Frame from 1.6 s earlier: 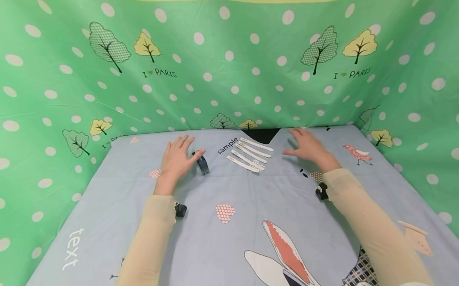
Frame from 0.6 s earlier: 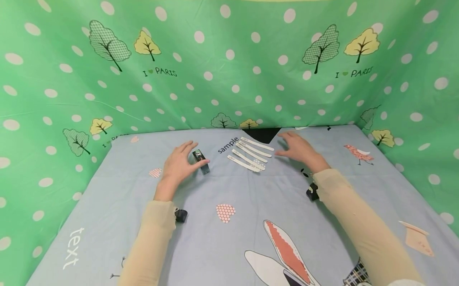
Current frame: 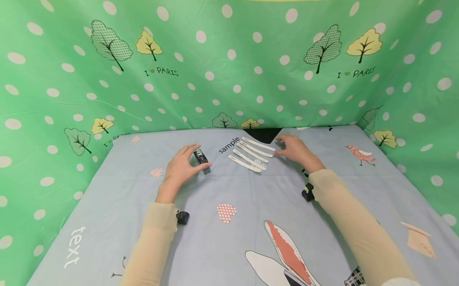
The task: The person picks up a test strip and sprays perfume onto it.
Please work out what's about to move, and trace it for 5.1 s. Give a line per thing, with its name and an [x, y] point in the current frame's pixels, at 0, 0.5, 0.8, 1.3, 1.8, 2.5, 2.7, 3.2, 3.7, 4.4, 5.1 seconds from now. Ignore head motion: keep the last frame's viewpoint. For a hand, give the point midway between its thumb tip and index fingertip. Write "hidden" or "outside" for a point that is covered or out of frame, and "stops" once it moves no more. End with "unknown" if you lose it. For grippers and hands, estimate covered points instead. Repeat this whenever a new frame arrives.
dark glass perfume bottle: [203, 161] [203, 161] [203, 161] [202, 161] [202, 161] [201, 161] [200, 161] [199, 159] [199, 157] [199, 154] [200, 149]
white paper test strip: [258, 144] [258, 144] [258, 143] [258, 144] [258, 143] [258, 142] [259, 141] [260, 138] [262, 130] [261, 123] [265, 121]
right hand: [273, 146] [272, 147] [271, 148] [271, 150] [271, 149] [271, 148] [271, 147] [273, 144] [276, 135] [279, 130] [283, 128]

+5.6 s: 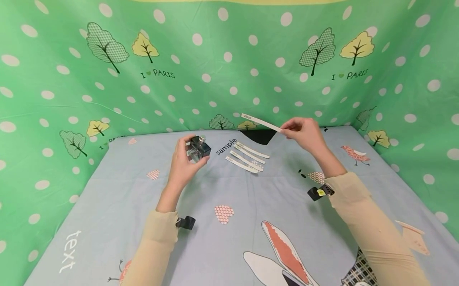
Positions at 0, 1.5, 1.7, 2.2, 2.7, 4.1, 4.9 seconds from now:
dark glass perfume bottle: [198, 149] [210, 150] [211, 151] [213, 152] [213, 152] [210, 147] [208, 147]
white paper test strip: [262, 122] [259, 132] [258, 132] [255, 133] [251, 133] [258, 126] [272, 124]
left hand: [198, 146] [213, 144] [214, 144] [216, 146] [216, 146] [214, 141] [211, 141]
right hand: [280, 130] [276, 137] [275, 138] [272, 138] [270, 136] [276, 127] [290, 126]

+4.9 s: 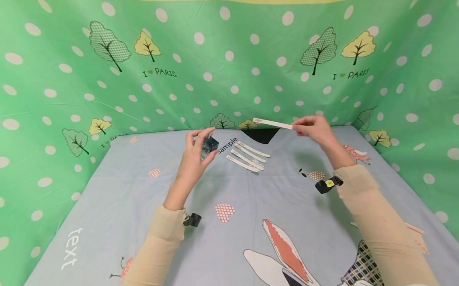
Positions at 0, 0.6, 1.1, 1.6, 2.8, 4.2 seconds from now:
white paper test strip: [273, 123] [284, 128] [291, 133] [297, 137] [302, 145] [302, 145]
right hand: [291, 125] [300, 131] [307, 136] [311, 139] [320, 145] [313, 143]

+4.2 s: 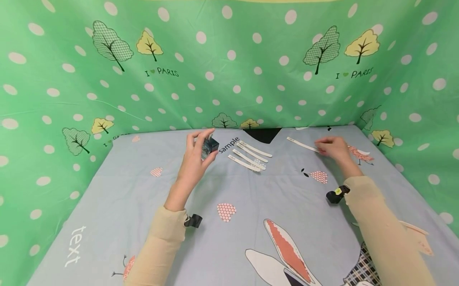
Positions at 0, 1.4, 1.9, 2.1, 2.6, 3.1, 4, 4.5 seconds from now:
right hand: [316, 143] [285, 149] [276, 153] [274, 153] [270, 154] [268, 155] [268, 157] [271, 152]

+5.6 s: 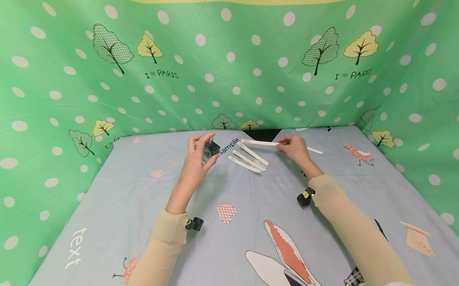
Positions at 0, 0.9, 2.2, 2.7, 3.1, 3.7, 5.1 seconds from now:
dark glass perfume bottle: [210, 150] [210, 151] [212, 151] [213, 151] [214, 151] [216, 152] [220, 155]
white paper test strip: [260, 142] [262, 138] [262, 138] [261, 136] [260, 135] [258, 134] [255, 133]
left hand: [213, 144] [213, 144] [214, 144] [215, 144] [217, 144] [219, 145] [224, 149]
right hand: [275, 144] [278, 140] [279, 138] [278, 136] [277, 134] [275, 134] [272, 132]

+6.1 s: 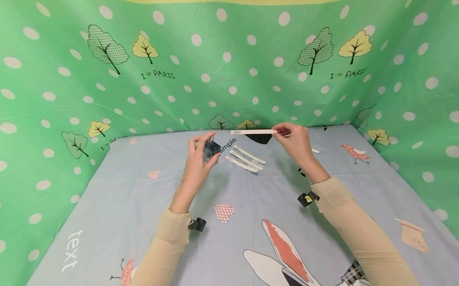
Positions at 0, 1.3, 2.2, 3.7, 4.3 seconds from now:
white paper test strip: [253, 132] [266, 129] [277, 131] [291, 138] [294, 139]
right hand: [272, 130] [285, 128] [295, 130] [308, 139] [312, 142]

